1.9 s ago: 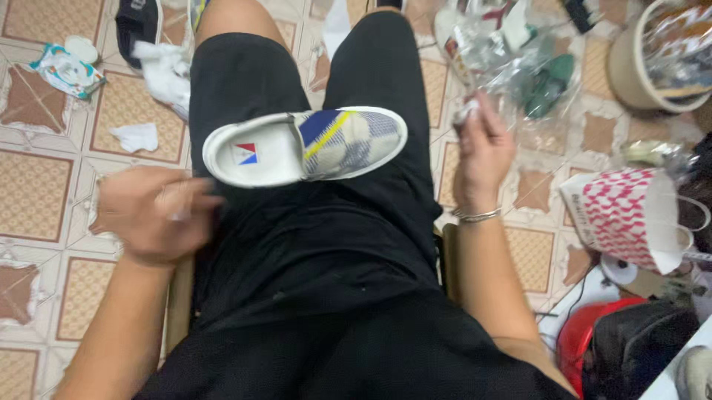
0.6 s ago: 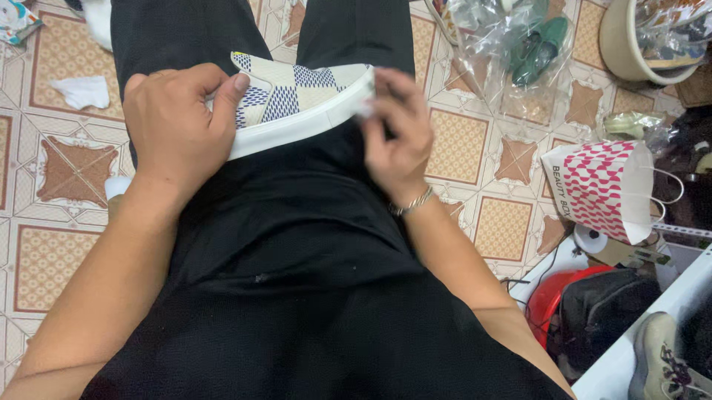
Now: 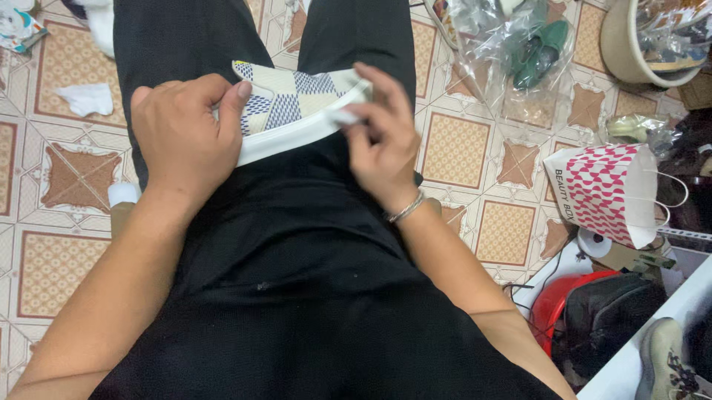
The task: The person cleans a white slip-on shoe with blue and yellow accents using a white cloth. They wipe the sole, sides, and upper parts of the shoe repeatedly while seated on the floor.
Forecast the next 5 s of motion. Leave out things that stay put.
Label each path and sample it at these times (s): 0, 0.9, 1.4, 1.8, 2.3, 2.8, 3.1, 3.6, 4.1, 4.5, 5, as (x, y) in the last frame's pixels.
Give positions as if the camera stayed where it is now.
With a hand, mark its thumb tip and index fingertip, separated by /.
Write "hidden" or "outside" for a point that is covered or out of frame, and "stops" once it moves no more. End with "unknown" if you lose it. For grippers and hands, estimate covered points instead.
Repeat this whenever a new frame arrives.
white checkered slip-on shoe with blue and yellow stripe: (273, 113) (271, 112) (268, 110) (272, 113) (262, 112) (264, 134) (283, 141) (257, 151) (258, 146) (270, 134) (284, 125)
small white cleaning cloth: (344, 117) (352, 110) (327, 119) (368, 97) (336, 119) (340, 119) (357, 125) (336, 154) (327, 146) (322, 164) (330, 165)
left hand: (241, 85)/(229, 111) (242, 85)/(229, 116) (240, 82)/(230, 111) (240, 86)/(232, 110) (222, 73)/(216, 74) (255, 184)/(200, 117) (286, 188)/(207, 134) (288, 179)/(134, 179) (312, 150)/(193, 129) (322, 140)/(215, 111) (343, 133)/(248, 112)
right hand: (353, 117)/(352, 111) (347, 116)/(350, 109) (338, 118)/(340, 111) (363, 101)/(364, 96) (340, 124)/(337, 117) (334, 120)/(336, 110) (346, 126)/(352, 122) (324, 155)/(328, 148) (313, 149)/(316, 142) (319, 160)/(326, 155) (331, 152)/(336, 148)

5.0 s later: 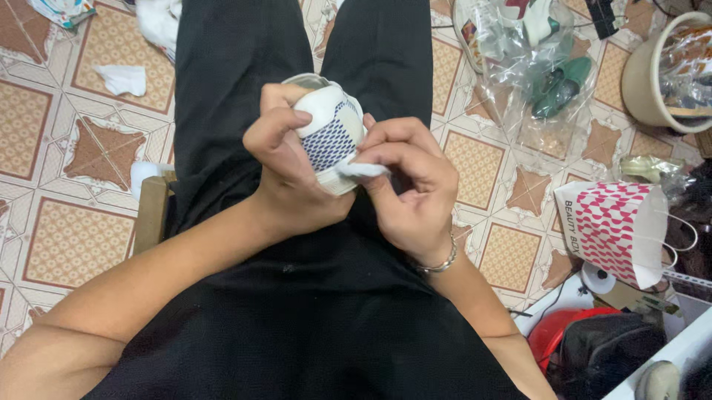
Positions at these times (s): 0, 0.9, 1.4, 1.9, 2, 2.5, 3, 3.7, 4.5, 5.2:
white checkered slip-on shoe with blue and yellow stripe: (328, 128) (335, 108) (324, 130) (304, 151) (310, 150) (314, 138) (323, 144) (332, 137) (344, 143) (351, 131)
small white cleaning cloth: (364, 170) (409, 114) (348, 151) (360, 168) (361, 169) (344, 210) (378, 195) (371, 227) (405, 206) (395, 188)
left hand: (380, 142)/(306, 112) (308, 161)/(303, 46) (305, 190)/(273, 138) (347, 191)/(314, 154) (346, 194)/(303, 149) (352, 197)/(328, 150) (360, 201)/(351, 153) (385, 211)/(382, 149) (402, 221)/(377, 134) (405, 178)/(349, 94)
right hand: (366, 158)/(371, 156) (405, 111)/(407, 106) (352, 146)/(360, 143) (356, 168)/(354, 164) (353, 168)/(351, 164) (349, 201)/(350, 199) (366, 192)/(366, 191) (382, 224)/(378, 220) (395, 204)/(393, 201) (392, 177)/(395, 176)

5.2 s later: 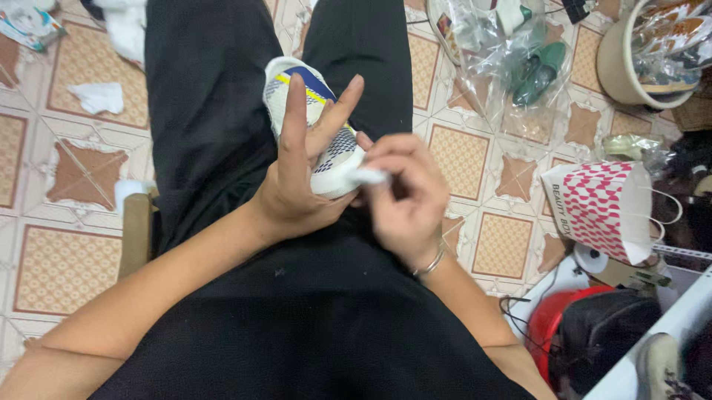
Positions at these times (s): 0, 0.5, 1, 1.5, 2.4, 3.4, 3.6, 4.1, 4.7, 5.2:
white checkered slip-on shoe with blue and yellow stripe: (314, 122) (296, 113) (310, 117) (317, 116) (346, 91) (346, 95) (343, 94) (309, 127) (297, 140) (301, 156)
small white cleaning cloth: (368, 177) (338, 183) (376, 156) (388, 145) (406, 114) (410, 112) (449, 89) (417, 107) (406, 126) (393, 109)
left hand: (377, 166)/(304, 84) (377, 168)/(303, 66) (376, 149)/(304, 50) (384, 138)/(313, 33) (386, 125)/(406, 68) (378, 130)/(389, 67) (338, 118)/(311, 63) (291, 142)/(273, 119) (289, 203)/(275, 170) (328, 160)/(341, 148)
right hand: (364, 167)/(367, 165) (346, 169)/(350, 168) (365, 151)/(366, 146) (377, 140)/(379, 140) (420, 104)/(420, 102) (422, 105)/(423, 101) (445, 86)/(448, 83) (410, 106)/(412, 104) (401, 125)/(403, 123) (390, 111)/(393, 109)

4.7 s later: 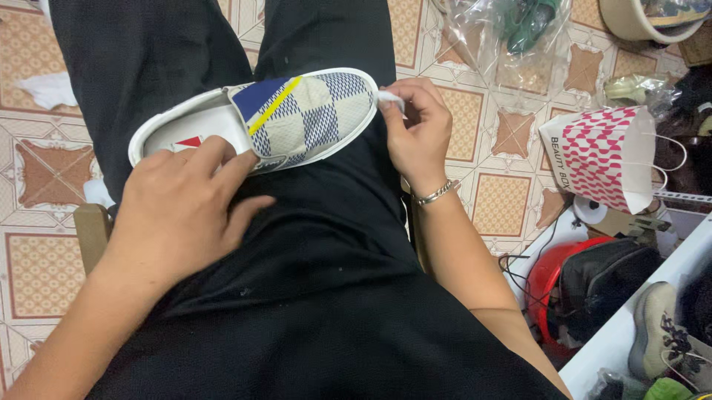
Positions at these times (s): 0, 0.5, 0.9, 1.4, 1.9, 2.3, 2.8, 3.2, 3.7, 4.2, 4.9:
white checkered slip-on shoe with blue and yellow stripe: (265, 124) (272, 143) (269, 162) (271, 172) (263, 107) (260, 144) (241, 150) (244, 151) (244, 151) (247, 151) (237, 143)
small white cleaning cloth: (389, 99) (373, 81) (354, 106) (321, 131) (386, 113) (326, 134) (259, 165) (264, 137) (253, 159) (252, 179) (267, 142)
left hand: (263, 196)/(244, 160) (301, 146)/(316, 130) (322, 185)/(317, 166) (339, 206)/(320, 216) (287, 174)/(287, 132) (262, 128)/(260, 108) (258, 91)/(231, 84) (257, 89)/(238, 91) (261, 90)/(243, 88) (266, 106)/(235, 106) (236, 88)/(218, 81)
right hand: (383, 98)/(385, 97) (370, 83)/(373, 81) (350, 107)/(349, 105) (324, 131)/(323, 129) (382, 115)/(377, 106) (318, 137)/(317, 133) (255, 157)/(251, 157) (260, 142)/(257, 139) (252, 157)/(246, 150) (260, 170)/(250, 162) (259, 147)/(254, 145)

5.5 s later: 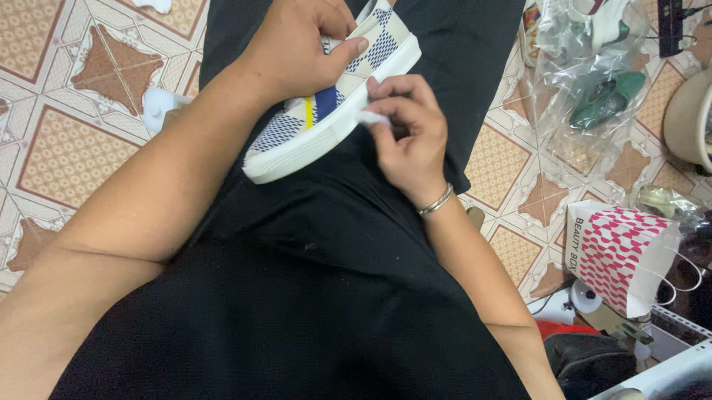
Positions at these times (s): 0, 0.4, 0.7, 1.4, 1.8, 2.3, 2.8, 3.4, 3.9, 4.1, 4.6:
white checkered slip-on shoe with blue and yellow stripe: (332, 102) (327, 100) (325, 96) (335, 86) (339, 86) stops
small white cleaning cloth: (374, 118) (348, 142) (344, 135) (410, 63) (461, 86) (400, 78) hidden hidden hidden hidden hidden
left hand: (354, 48)/(339, 48) (357, 42)/(339, 45) (357, 39)/(339, 42) (311, 179)/(316, 103) (317, 175)/(312, 96) (310, 168)/(305, 91) (309, 165)/(302, 92) (312, 162)/(301, 87) (313, 166)/(304, 91) stops
right hand: (365, 120)/(364, 115) (351, 138)/(351, 130) (350, 131)/(347, 124) (410, 65)/(411, 61) (464, 91)/(459, 84) (403, 80)/(408, 64) (390, 82)/(391, 79) (381, 88)/(384, 89) (373, 110)/(375, 107) (370, 110)/(373, 110) (375, 105)/(375, 105)

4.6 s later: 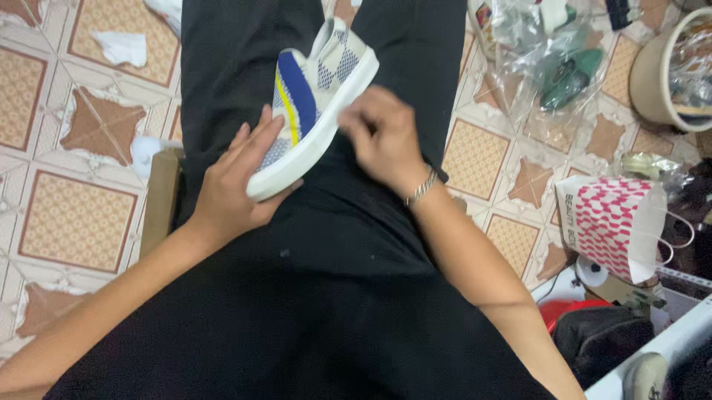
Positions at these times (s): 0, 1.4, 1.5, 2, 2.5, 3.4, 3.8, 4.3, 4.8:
white checkered slip-on shoe with blue and yellow stripe: (311, 106) (310, 107) (312, 107) (315, 107) (315, 111) (330, 116) (327, 123) (333, 127) (313, 126)
small white cleaning cloth: hidden hidden (383, 62) hidden hidden (417, 74) (407, 79) (425, 88) (397, 128)
left hand: (298, 188)/(279, 122) (297, 184)/(276, 119) (297, 181)/(273, 115) (296, 181)/(276, 122) (297, 189)/(294, 147) (307, 209)/(327, 191) (305, 226)/(317, 205) (304, 227)/(296, 209) (266, 212)/(261, 197)
right hand: (346, 120)/(346, 120) (367, 78)/(367, 79) (391, 57)/(391, 59) (368, 80)/(372, 82) (386, 79)/(388, 79) (419, 75)/(417, 64) (405, 83)/(407, 71) (424, 91)/(423, 83) (405, 119)/(394, 122)

